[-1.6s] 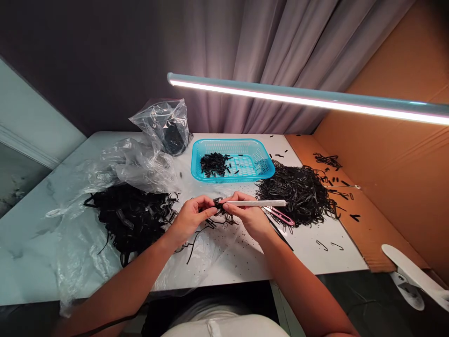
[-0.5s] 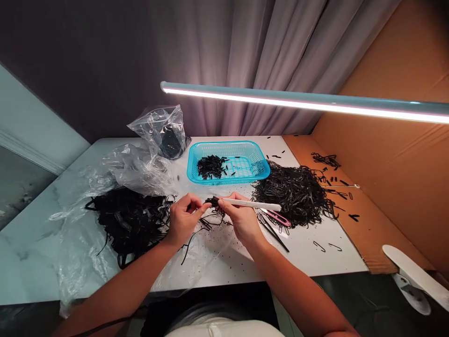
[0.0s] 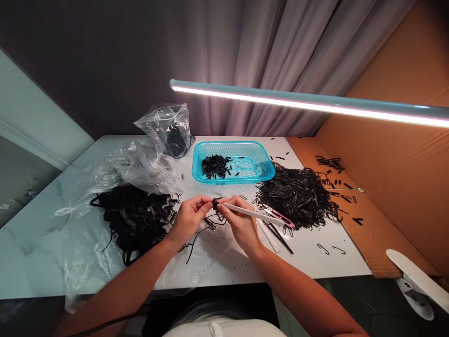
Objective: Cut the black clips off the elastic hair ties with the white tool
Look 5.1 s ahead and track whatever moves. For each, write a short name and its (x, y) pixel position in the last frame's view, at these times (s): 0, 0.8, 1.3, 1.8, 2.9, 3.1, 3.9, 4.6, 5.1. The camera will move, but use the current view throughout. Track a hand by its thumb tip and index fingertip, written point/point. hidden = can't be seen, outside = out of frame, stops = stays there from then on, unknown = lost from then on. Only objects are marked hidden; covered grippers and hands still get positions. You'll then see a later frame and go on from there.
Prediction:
white cutting tool: (253, 214) (247, 202) (332, 194) hidden (262, 213) (273, 207) (348, 192) (229, 240) (245, 242)
bunch of black elastic ties: (217, 206) (217, 204) (293, 174) hidden hidden hidden hidden hidden hidden
thin strand of black elastic loops: hidden hidden (232, 198) (231, 209) (227, 210) (230, 210) (312, 181) hidden hidden
left hand: (213, 204)/(215, 204) (208, 205)/(208, 195) (201, 201)/(208, 198) (194, 197)/(199, 196) (198, 193)/(199, 199) (201, 189)/(199, 193) (279, 188)/(301, 183) (209, 225)/(220, 209) (199, 214)/(203, 213)
right hand: (220, 205)/(224, 212) (226, 199)/(234, 205) (306, 176)/(308, 182) unknown

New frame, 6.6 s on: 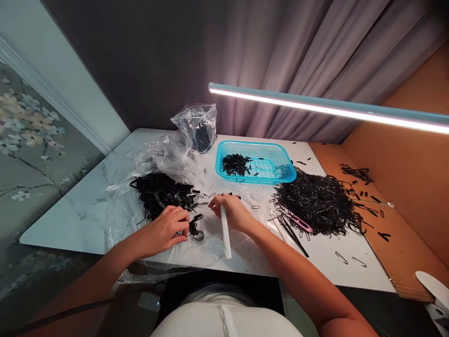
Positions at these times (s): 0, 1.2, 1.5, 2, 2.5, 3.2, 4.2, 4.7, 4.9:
white cutting tool: (225, 230) (200, 250) (227, 229) (259, 213) (250, 227) (241, 225) (259, 212) (255, 209) (256, 207)
curled black elastic strip: (195, 227) (183, 219) hidden hidden hidden hidden hidden hidden hidden
small black clip with loop: hidden hidden hidden (220, 202) (220, 200) hidden (209, 213) (219, 208) (220, 205)
left hand: (189, 237)/(186, 238) (177, 206)/(188, 200) (208, 215)/(216, 206) (220, 202)/(223, 199) (220, 200)/(220, 198) (206, 195)/(207, 190) (209, 212)/(206, 214) (217, 207)/(214, 202) (220, 209)/(216, 198)
right hand: (217, 209)/(214, 212) (197, 228)/(198, 228) (212, 216)/(221, 214) (239, 193)/(240, 198) (237, 198)/(227, 198) (230, 203)/(228, 203) (236, 197)/(221, 199) (228, 205)/(230, 208) (229, 204)/(233, 208)

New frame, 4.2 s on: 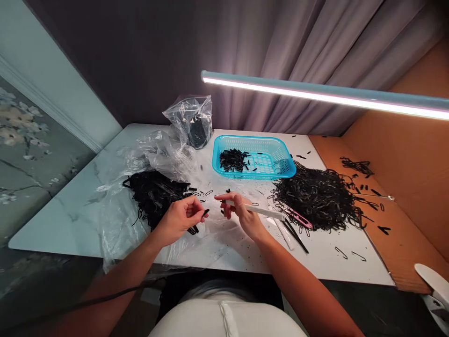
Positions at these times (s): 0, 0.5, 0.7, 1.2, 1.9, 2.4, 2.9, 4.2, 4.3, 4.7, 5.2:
white cutting tool: (257, 211) (253, 207) (255, 206) (262, 202) (322, 198) (328, 204) (252, 221) (239, 216) (241, 216) (248, 215) (261, 207)
small black clip with loop: (206, 213) (215, 207) (216, 204) (224, 198) (233, 204) hidden hidden hidden hidden hidden hidden
small black clip with loop: hidden hidden hidden hidden hidden hidden hidden (200, 209) (204, 209) (211, 204) (200, 206)
left hand: (205, 212)/(202, 214) (213, 206)/(210, 200) (216, 208)/(213, 197) (220, 199)/(221, 197) (233, 201)/(235, 197) (206, 198)/(210, 192) (203, 197)/(208, 197) (202, 213)/(197, 207) (206, 213)/(201, 207) (211, 209)/(213, 201) (202, 201)/(200, 202)
right hand: (233, 195)/(217, 197) (224, 205)/(227, 207) (226, 203)/(230, 207) (233, 195)/(237, 200) (299, 179)/(300, 182) (308, 175)/(309, 180) (226, 207)/(230, 210) (211, 213)/(213, 216) (213, 211)/(216, 215) (221, 203)/(222, 207) (230, 197)/(228, 199)

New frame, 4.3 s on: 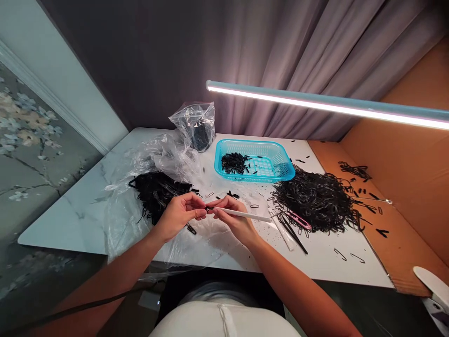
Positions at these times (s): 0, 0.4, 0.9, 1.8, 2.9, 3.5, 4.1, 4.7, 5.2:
white cutting tool: (242, 214) (249, 214) (261, 206) (260, 213) (246, 214) (242, 215) (236, 218) (236, 211) (232, 199)
small black clip with loop: hidden hidden hidden hidden (210, 208) (207, 211) (199, 211) (201, 212) (196, 217)
left hand: (208, 211)/(204, 207) (214, 208)/(215, 200) (205, 200)/(203, 202) (184, 189)/(188, 191) (211, 213)/(204, 210) (209, 215)/(204, 204) (197, 205)/(199, 206) (200, 211)/(201, 209) (196, 219)/(200, 214)
right hand: (215, 209)/(218, 213) (223, 202)/(224, 207) (231, 196)/(229, 199) (235, 203)/(236, 207) (218, 208)/(219, 213) (216, 208)/(219, 214) (211, 208)/(213, 213) (212, 203)/(215, 209) (211, 203)/(215, 209)

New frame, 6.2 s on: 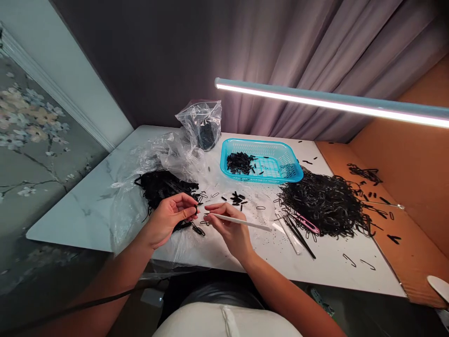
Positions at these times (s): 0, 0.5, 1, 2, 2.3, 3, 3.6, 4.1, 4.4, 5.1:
white cutting tool: (241, 222) (248, 224) (245, 240) (222, 221) (210, 216) (234, 215) (249, 209) (247, 207) (247, 207) (240, 211)
small black clip with loop: (197, 206) (209, 212) (210, 214) hidden hidden hidden hidden hidden hidden hidden
small black clip with loop: hidden hidden hidden hidden hidden hidden (207, 199) (212, 203) (212, 204) (197, 199)
left hand: (198, 210)/(196, 206) (209, 212)/(204, 211) (211, 214)/(201, 209) (172, 195)/(168, 200) (178, 199)/(179, 194) (196, 197)/(198, 199) (208, 203)/(207, 195) (212, 207)/(211, 198) (212, 208)/(210, 199) (199, 199)/(198, 198)
right hand: (209, 216)/(210, 219) (217, 212)/(218, 216) (215, 217)/(215, 221) (200, 215)/(204, 218) (199, 209)/(200, 209) (210, 215)/(214, 218) (221, 204)/(222, 206) (221, 203)/(224, 207) (221, 203)/(223, 207) (215, 210)/(219, 215)

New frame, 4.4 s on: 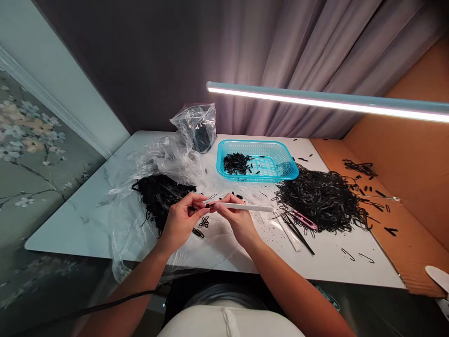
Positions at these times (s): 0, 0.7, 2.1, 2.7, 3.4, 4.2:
white cutting tool: (243, 207) (237, 211) (207, 194) (225, 190) (235, 195) (265, 224)
small black clip with loop: (208, 206) (193, 202) hidden hidden hidden hidden
small black clip with loop: hidden hidden hidden (197, 197) (201, 198) (202, 205)
left hand: (209, 209)/(207, 201) (195, 202)/(195, 201) (176, 190)/(182, 185) (196, 198)/(198, 192) (196, 200)/(196, 194) (202, 202)/(201, 195)
right hand: (217, 204)/(219, 208) (212, 212)/(217, 216) (198, 200)/(197, 200) (201, 197)/(205, 199) (211, 198)/(214, 200) (228, 213)/(229, 212)

